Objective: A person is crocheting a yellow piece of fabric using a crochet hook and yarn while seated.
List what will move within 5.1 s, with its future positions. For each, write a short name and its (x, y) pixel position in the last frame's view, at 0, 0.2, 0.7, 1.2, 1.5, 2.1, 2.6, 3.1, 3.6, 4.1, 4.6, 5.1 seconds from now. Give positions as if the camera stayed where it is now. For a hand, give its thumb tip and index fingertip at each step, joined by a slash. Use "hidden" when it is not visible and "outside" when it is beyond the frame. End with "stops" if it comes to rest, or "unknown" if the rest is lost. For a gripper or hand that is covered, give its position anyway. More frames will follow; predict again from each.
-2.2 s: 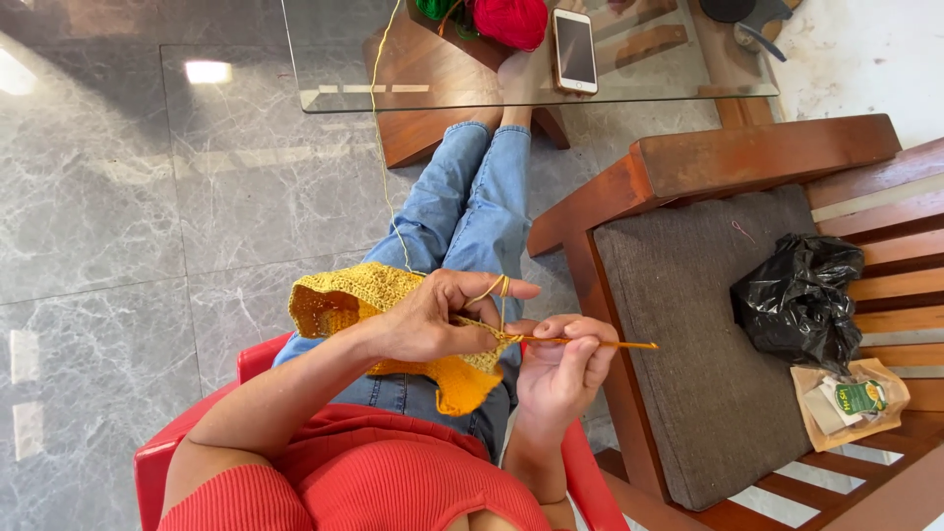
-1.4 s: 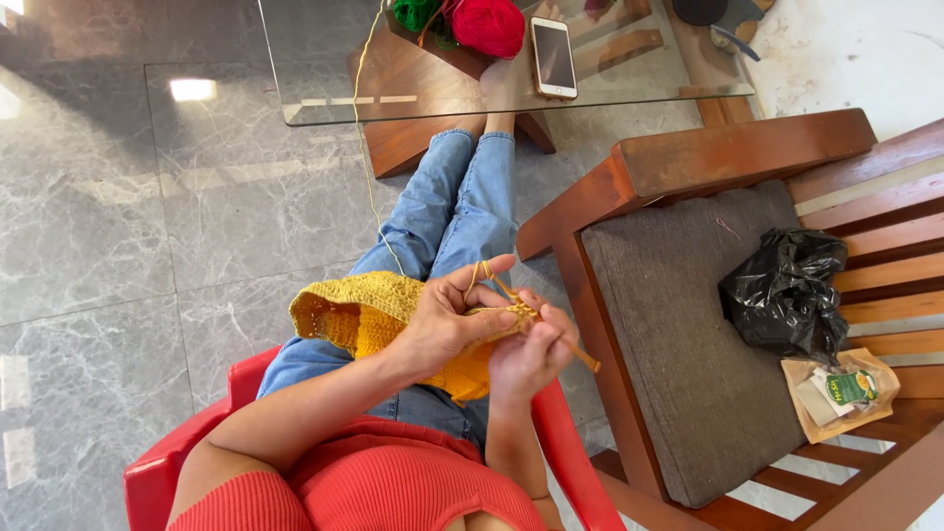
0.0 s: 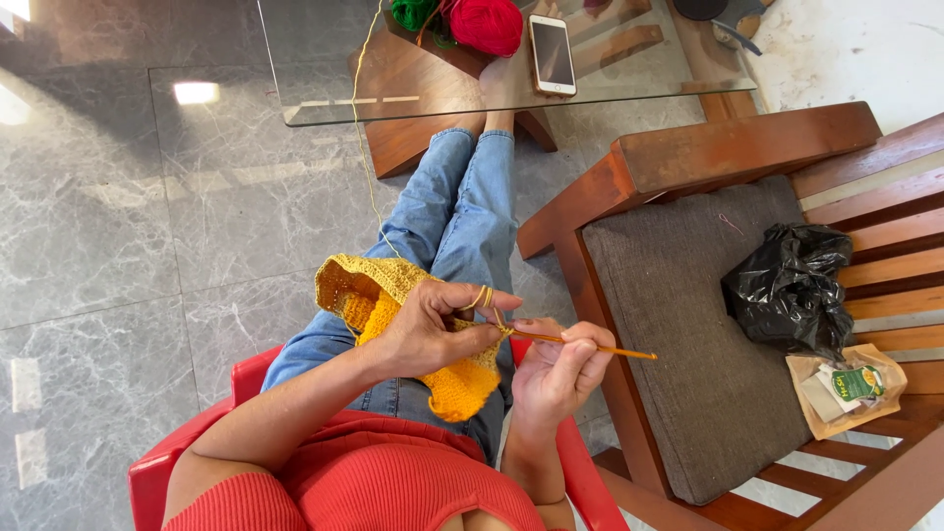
orange metal crochet hook: (581, 344) (560, 334) (539, 321) (500, 348) (553, 345) (573, 382) (573, 369) (521, 374) (560, 342) (543, 368) (548, 367) (554, 351)
yellow crocheted fabric: (406, 324) (408, 328) (413, 353) (374, 338) (397, 350) (385, 355) (390, 353) (395, 334) (396, 347) (397, 343) (406, 344) (404, 348)
left hand: (502, 332)/(519, 305) (505, 337)/(520, 293) (432, 330)/(408, 352) (488, 329)/(446, 223) (497, 360)/(485, 234) (472, 381)/(514, 283) (478, 370)/(512, 279) (487, 352)/(491, 266) (479, 358)/(505, 297) (476, 338)/(501, 298) (504, 353)/(510, 275) (484, 347)/(503, 319)
right hand: (588, 344)/(575, 341) (567, 333)/(544, 330) (555, 317)/(538, 318) (486, 332)/(488, 325) (573, 354)/(549, 340) (584, 387)/(558, 369) (588, 375)/(560, 365) (521, 352)/(513, 349) (574, 340)/(554, 335) (527, 357)/(519, 346) (556, 372)/(540, 357) (572, 355)/(550, 349)

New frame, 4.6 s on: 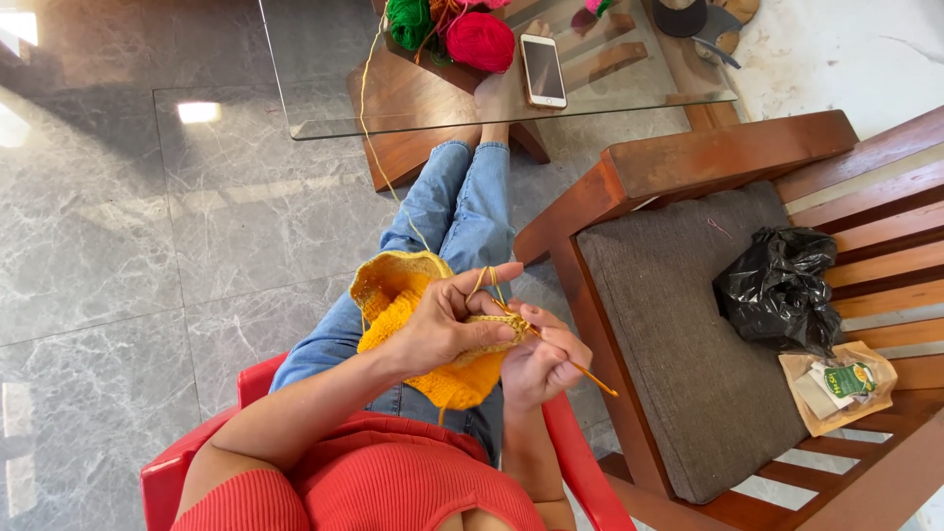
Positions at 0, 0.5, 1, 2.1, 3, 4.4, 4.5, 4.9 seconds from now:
orange metal crochet hook: (558, 351) (562, 336) (570, 332) (553, 343) (581, 349) (578, 372) (578, 372) (569, 347)
yellow crocheted fabric: (425, 330) (424, 334) (445, 348) (433, 343) stops
left hand: (517, 336)/(520, 265) (498, 332)/(515, 305) (480, 309)/(446, 306) (520, 368)/(501, 226) (501, 365)/(521, 247) (490, 359)/(530, 267) (481, 366)/(532, 282) (509, 350)/(529, 265)
right hand: (565, 355)/(549, 343) (580, 339)/(559, 335) (583, 331)/(568, 334) (577, 351)/(554, 344) (594, 347)/(574, 349) (588, 379)/(565, 367) (591, 377)/(567, 367) (587, 351)/(564, 341)

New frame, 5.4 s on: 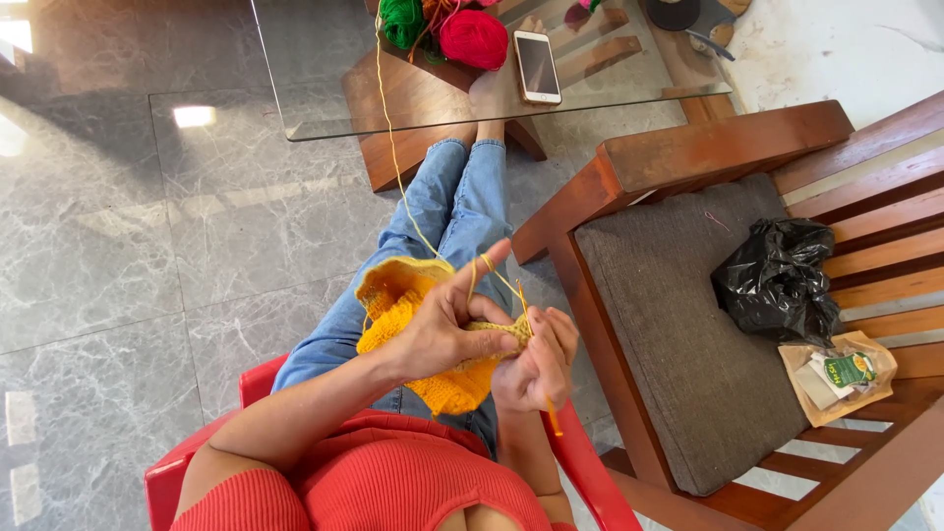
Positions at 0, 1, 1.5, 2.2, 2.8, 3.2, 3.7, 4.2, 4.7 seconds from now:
orange metal crochet hook: (540, 360) (569, 354) (524, 343) (577, 347) (572, 340) (574, 336) (540, 347) (586, 358) (574, 346)
yellow crocheted fabric: (428, 336) (420, 330) (417, 326) (424, 335) (446, 334) (455, 339) (435, 329) (436, 338) (436, 338)
left hand: (517, 350)/(508, 244) (491, 338)/(523, 281) (511, 319)/(508, 250) (500, 332)/(524, 279) (494, 351)/(465, 199) (456, 298)/(438, 326) (531, 323)/(493, 225) (509, 346)/(511, 241) (507, 343)/(524, 271)
right hand: (527, 350)/(533, 346) (563, 352)/(546, 340) (512, 334)/(518, 322) (588, 350)/(570, 346) (588, 345)/(571, 342) (591, 338)/(571, 334) (531, 333)/(531, 327) (596, 365)/(574, 352) (590, 355)/(567, 344)

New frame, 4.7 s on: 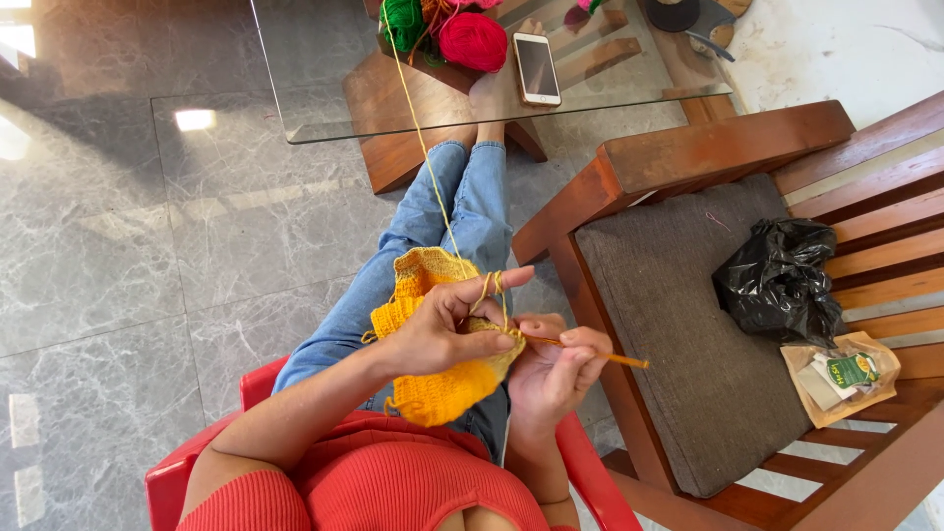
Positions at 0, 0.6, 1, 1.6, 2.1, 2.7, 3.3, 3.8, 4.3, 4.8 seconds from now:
orange metal crochet hook: (575, 348) (553, 344) (574, 363) (569, 355) (568, 330) (583, 343) (578, 341) (584, 351) (582, 334) (585, 335)
yellow crocheted fabric: (437, 339) (440, 330) (435, 333) (423, 345) (445, 327) (465, 347) (462, 354) (463, 354) (457, 349) (452, 347)
left hand: (507, 344)/(524, 273) (516, 335)/(515, 254) (507, 334)/(518, 270) (470, 361)/(517, 330) (530, 360)/(541, 279) (479, 314)/(452, 307) (509, 381)/(516, 214) (524, 355)/(506, 228) (508, 357)/(508, 231) (498, 351)/(515, 246)
right hand: (591, 356)/(568, 345) (558, 348)/(546, 330) (576, 362)/(562, 345) (583, 354)/(560, 351) (583, 332)/(563, 325) (600, 336)/(583, 336) (597, 335)/(577, 334) (595, 365)/(582, 345) (599, 332)/(578, 327) (597, 333)/(575, 330)

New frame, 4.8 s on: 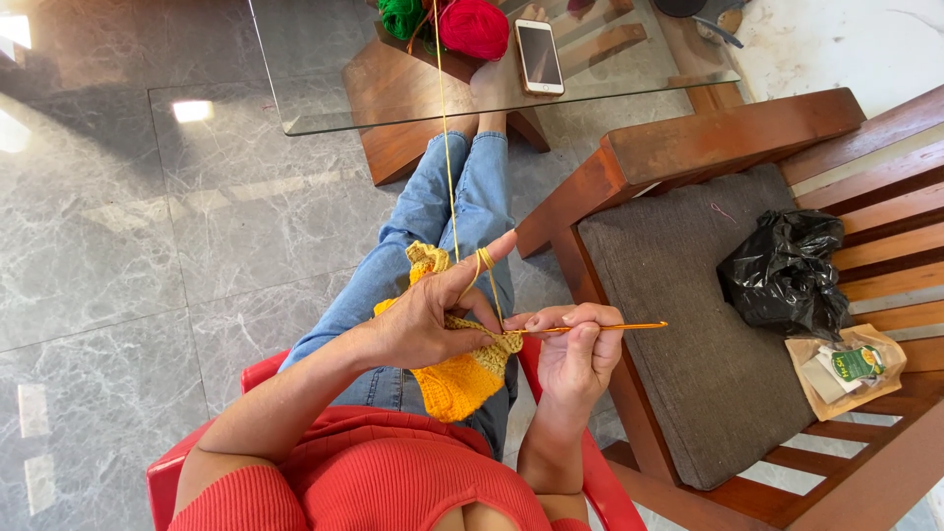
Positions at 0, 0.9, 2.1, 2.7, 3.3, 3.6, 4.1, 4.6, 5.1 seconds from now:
orange metal crochet hook: (587, 329) (578, 335) (582, 370) (534, 346) (571, 366) (578, 358) (530, 349) (557, 361) (566, 369)
yellow crocheted fabric: (451, 342) (448, 343) (449, 341) (441, 326) (446, 339) (444, 337) (436, 323) (447, 334) (444, 339)
left hand: (498, 346)/(515, 238) (488, 343)/(520, 245) (503, 343)/(504, 231) (516, 331)/(505, 241) (505, 338)/(506, 242) (494, 342)/(523, 282) (510, 334)/(506, 263) (504, 337)/(506, 258) (475, 344)/(508, 306)
right hand: (599, 327)/(576, 324) (582, 332)/(560, 327) (588, 368)/(571, 362) (516, 333)/(521, 325) (572, 370)/(558, 355) (585, 359)/(568, 355) (508, 337)/(513, 325) (552, 362)/(538, 341) (567, 370)/(555, 358)

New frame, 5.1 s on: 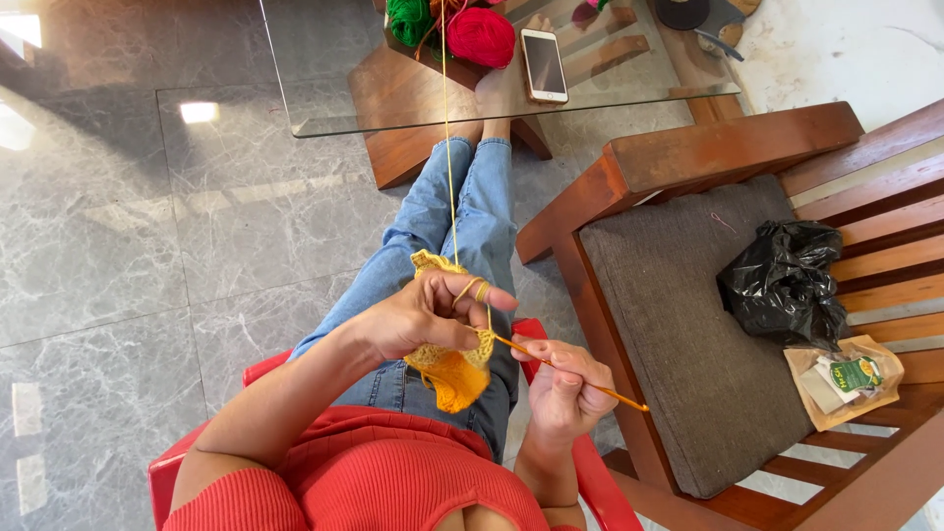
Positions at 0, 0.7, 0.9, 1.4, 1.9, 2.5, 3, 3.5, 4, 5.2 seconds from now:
orange metal crochet hook: (569, 372) (557, 336) (555, 315) (561, 333) (570, 348) (579, 325) (578, 334) (545, 355) (584, 346) (583, 371)
yellow crocheted fabric: (448, 339) (444, 316) (463, 321) (470, 342) (468, 318) (456, 334) (452, 332) (459, 328) (455, 340) (457, 339)
left hand: (479, 345)/(513, 308) (534, 338)/(536, 277) (502, 345)/(513, 328) (456, 309)/(448, 342) (524, 337)/(535, 279) (500, 325)/(523, 285) (488, 326)/(514, 297) (518, 334)/(523, 269) (494, 330)/(504, 308) (511, 358)/(512, 244)
right hand: (569, 372)/(558, 360) (553, 330)/(541, 327) (575, 313)/(558, 312) (578, 328)/(556, 331) (573, 340)/(556, 325) (603, 326)/(581, 319) (584, 331)/(566, 322) (544, 358)/(542, 347) (597, 348)/(580, 352) (589, 378)/(570, 363)

